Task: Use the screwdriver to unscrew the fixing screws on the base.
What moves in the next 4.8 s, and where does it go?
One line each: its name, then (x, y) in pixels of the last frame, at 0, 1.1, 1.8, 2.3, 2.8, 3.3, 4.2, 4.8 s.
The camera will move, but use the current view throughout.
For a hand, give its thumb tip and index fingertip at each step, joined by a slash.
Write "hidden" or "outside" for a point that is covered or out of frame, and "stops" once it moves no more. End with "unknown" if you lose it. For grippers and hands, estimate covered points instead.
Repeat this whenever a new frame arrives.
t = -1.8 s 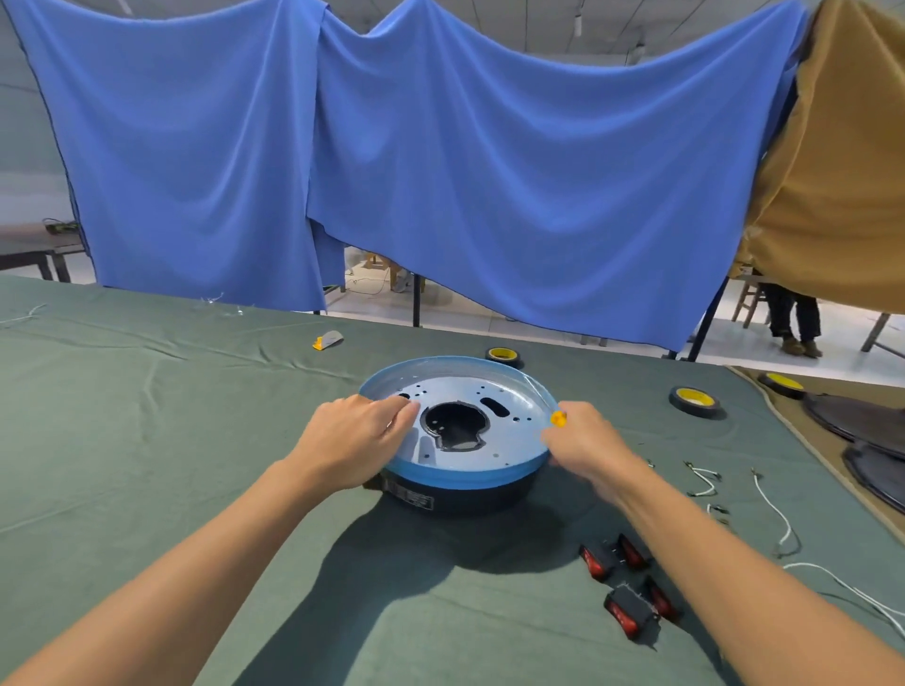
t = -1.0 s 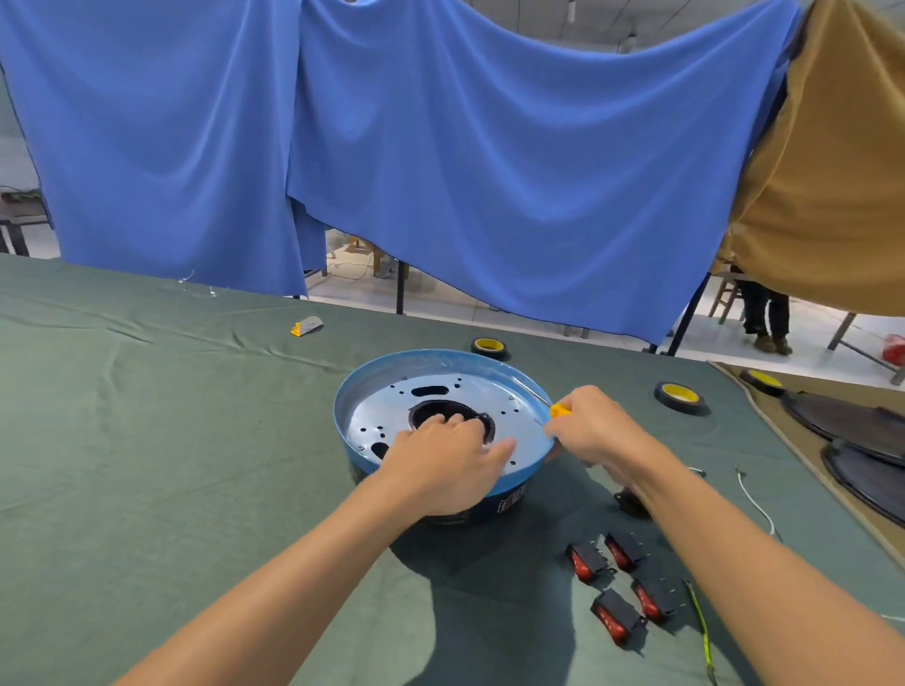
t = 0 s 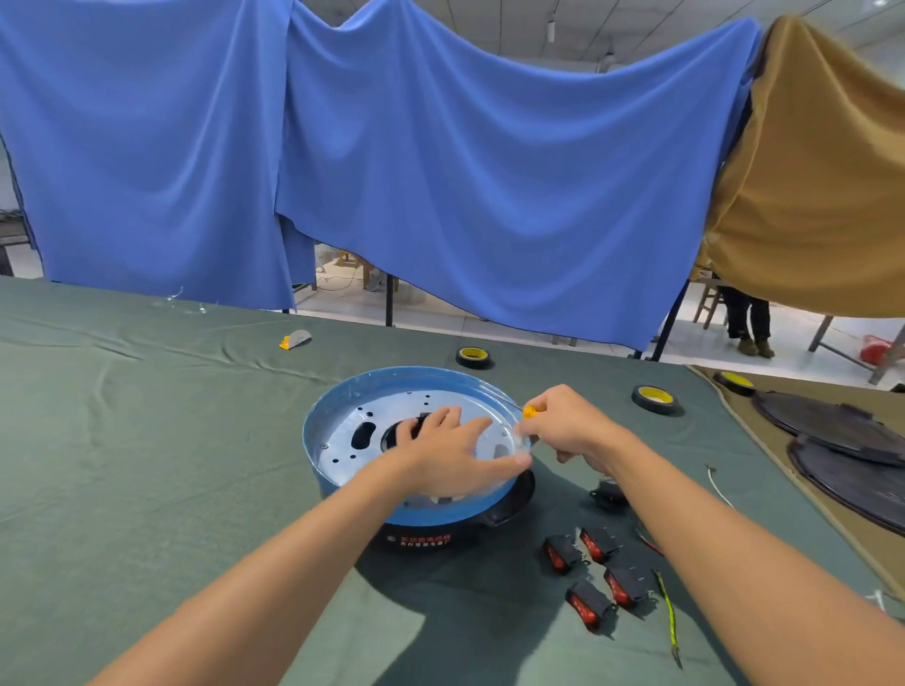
yellow-handled screwdriver: (529, 412) (529, 386) (519, 382) (520, 381) (514, 381) (500, 371) stops
left hand: (526, 457)/(491, 417) (499, 461)/(457, 403) (482, 451)/(472, 414) (488, 459)/(473, 426) (495, 460)/(470, 428) stops
right hand: (521, 431)/(536, 439) (520, 370)/(527, 379) (510, 365)/(516, 374) (513, 366)/(517, 372) (510, 367)/(512, 372) (487, 366)/(510, 366) (485, 368)/(498, 362) (496, 360)/(510, 371)

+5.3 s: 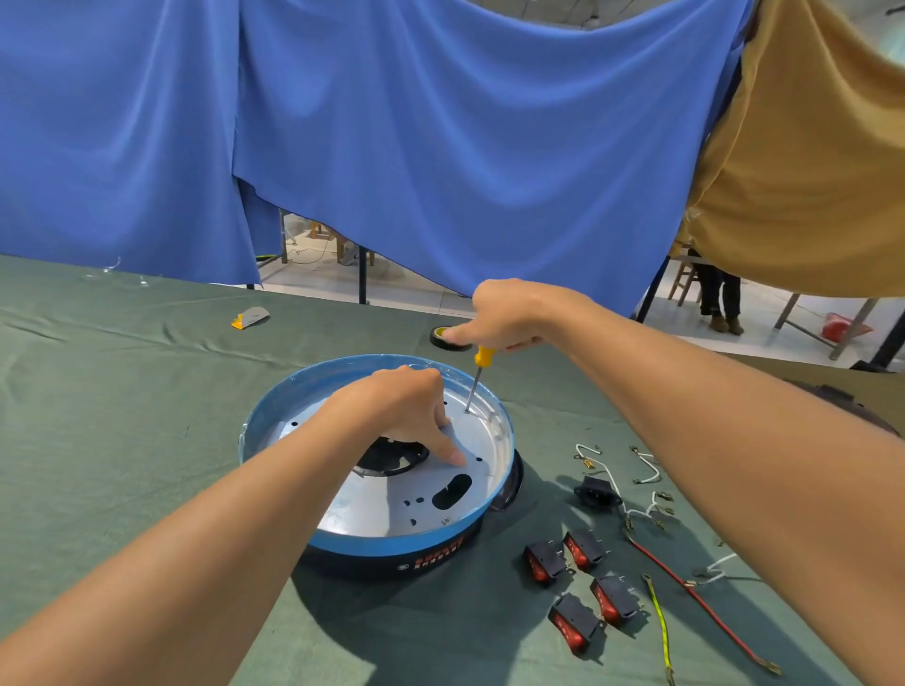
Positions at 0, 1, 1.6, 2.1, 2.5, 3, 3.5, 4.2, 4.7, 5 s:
right hand: (453, 332)/(494, 349) (478, 358)/(471, 354) (476, 354)/(477, 351) (474, 359)/(472, 353) (473, 352)/(486, 346) (475, 355)/(475, 349) (472, 351)/(472, 348) (445, 310)/(498, 346) (445, 317)/(502, 345) (470, 349)/(479, 346)

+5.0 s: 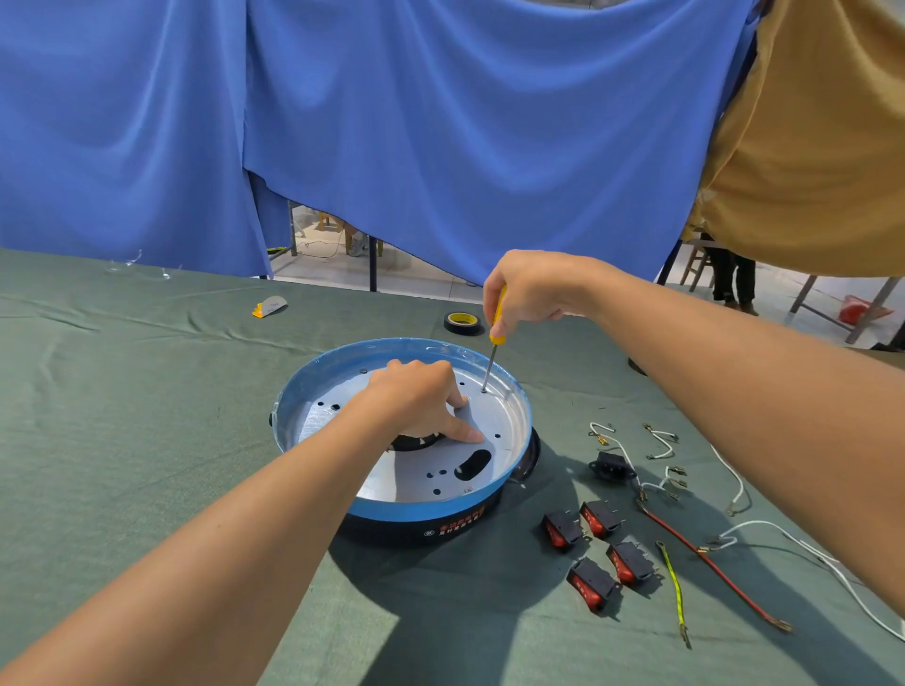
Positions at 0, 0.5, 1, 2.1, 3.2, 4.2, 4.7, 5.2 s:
right hand: (487, 330)/(496, 326) (473, 330)/(503, 330) (486, 336)/(490, 335) (468, 304)/(511, 322) (480, 310)/(512, 325) (475, 303)/(514, 325) (491, 301)/(532, 317) (491, 308)/(522, 311)

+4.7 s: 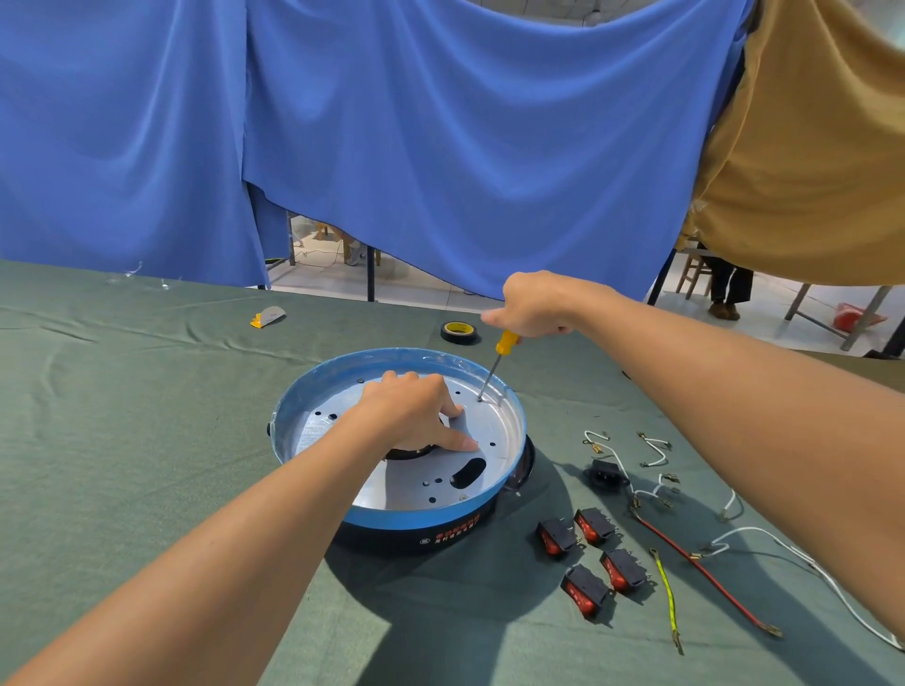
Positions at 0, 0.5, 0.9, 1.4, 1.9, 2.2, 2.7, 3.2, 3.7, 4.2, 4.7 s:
yellow-handled screwdriver: (505, 345) (501, 346) (495, 344) (494, 345) (501, 346) (492, 347) (489, 349) (502, 346) (497, 345) (499, 341) (511, 323)
long silver screw: (479, 399) (479, 399) (479, 399) (479, 399) (479, 399) (479, 399) (479, 399) (479, 399) (480, 394) (478, 395) (497, 388)
left hand: (478, 439)/(459, 402) (477, 438)/(459, 403) (478, 439)/(460, 403) (478, 440)/(459, 404) (478, 439)/(459, 404) (479, 440)/(460, 405) (480, 441)/(460, 406) (461, 392)/(455, 368) (477, 396)/(486, 391) (482, 387)/(480, 382) (482, 379)/(476, 383)
right hand: (485, 312)/(526, 327) (485, 318)/(516, 321) (481, 308)/(513, 315) (468, 311)/(508, 330) (483, 317)/(516, 333) (487, 345)/(490, 342) (471, 343)/(496, 348) (476, 324)/(519, 331) (484, 324)/(511, 327) (496, 339)/(492, 325) (508, 325)/(506, 309)

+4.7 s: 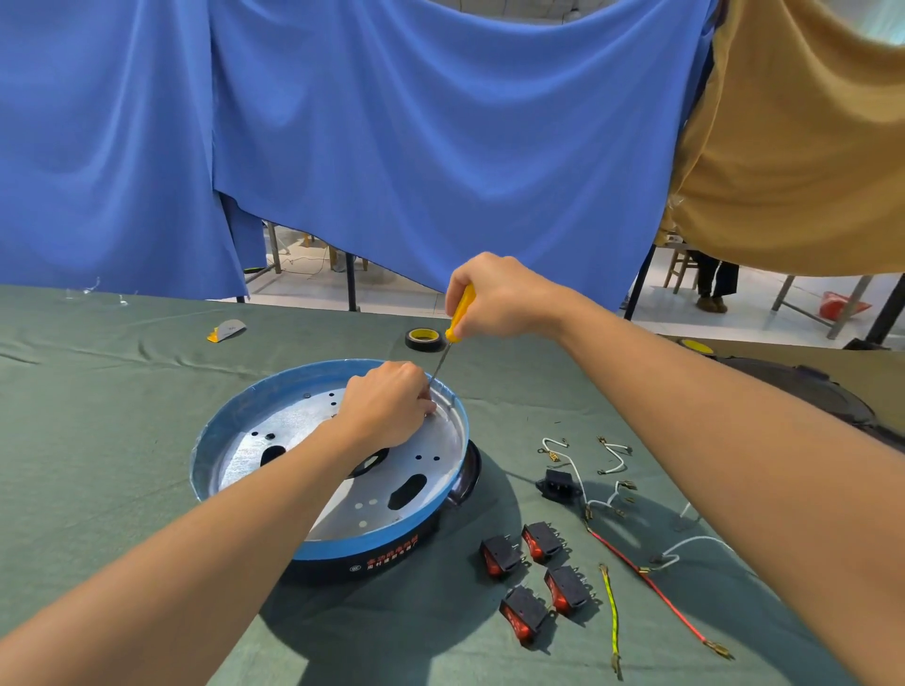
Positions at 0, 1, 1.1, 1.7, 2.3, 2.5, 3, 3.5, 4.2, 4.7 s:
round blue casing with black base: (331, 461) (331, 461) (331, 461) (331, 461) (331, 461) (331, 463) (296, 438) (271, 468) stops
yellow-handled screwdriver: (454, 332) (513, 338) (513, 354) (501, 407) (497, 400) (511, 453) (450, 391) (465, 493) (436, 414) (492, 420)
long silver screw: (444, 400) (482, 382) (488, 394) (496, 458) stops
left hand: (433, 390)/(430, 394) (471, 353)/(464, 355) (477, 355)/(468, 356) (444, 379)/(440, 390) (451, 386)/(440, 403) (480, 470)/(436, 450) (346, 444)/(338, 395) (357, 555)/(380, 460) (380, 410)/(382, 393) (388, 413)/(390, 406)
right hand: (451, 334)/(448, 318) (481, 361)/(498, 371) (479, 378)/(496, 385) (493, 445)/(511, 436) (469, 404)/(495, 431) (440, 414)/(471, 434) (382, 344)/(404, 352) (395, 456)/(404, 466) (426, 438)/(442, 437) (485, 437)/(494, 448)

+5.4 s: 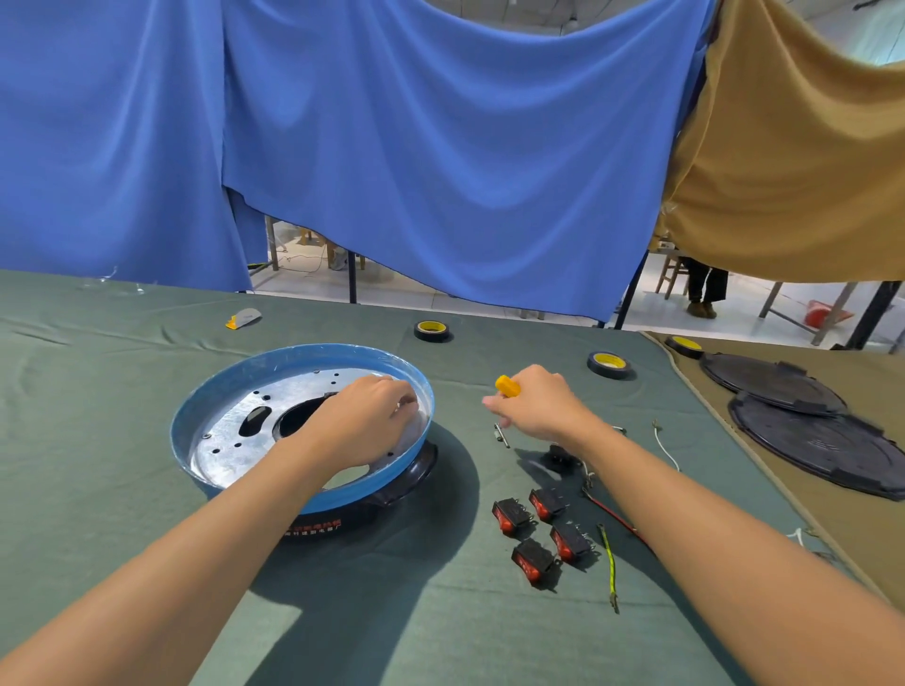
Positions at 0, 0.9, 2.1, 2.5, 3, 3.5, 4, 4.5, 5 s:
round blue casing with black base: (303, 434) (332, 429) (331, 456) stops
yellow-handled screwdriver: (509, 388) (441, 408) (465, 339) (441, 342) (443, 349) (438, 354) (436, 355) (422, 344) (427, 354)
left hand: (404, 396)/(403, 420) (348, 427)/(345, 437) (451, 505)/(413, 410) (458, 488)/(415, 414) (456, 485)/(414, 408) (470, 478)/(404, 444) (436, 447)/(384, 391) (416, 419)/(408, 396) (408, 412)/(419, 406)
right hand: (488, 395)/(506, 417) (428, 433)/(445, 436) (457, 299)/(486, 342) (430, 310)/(453, 324) (433, 315)/(452, 328) (431, 322)/(459, 333) (423, 341)/(452, 345) (411, 353)/(428, 349) (414, 345)/(437, 343)

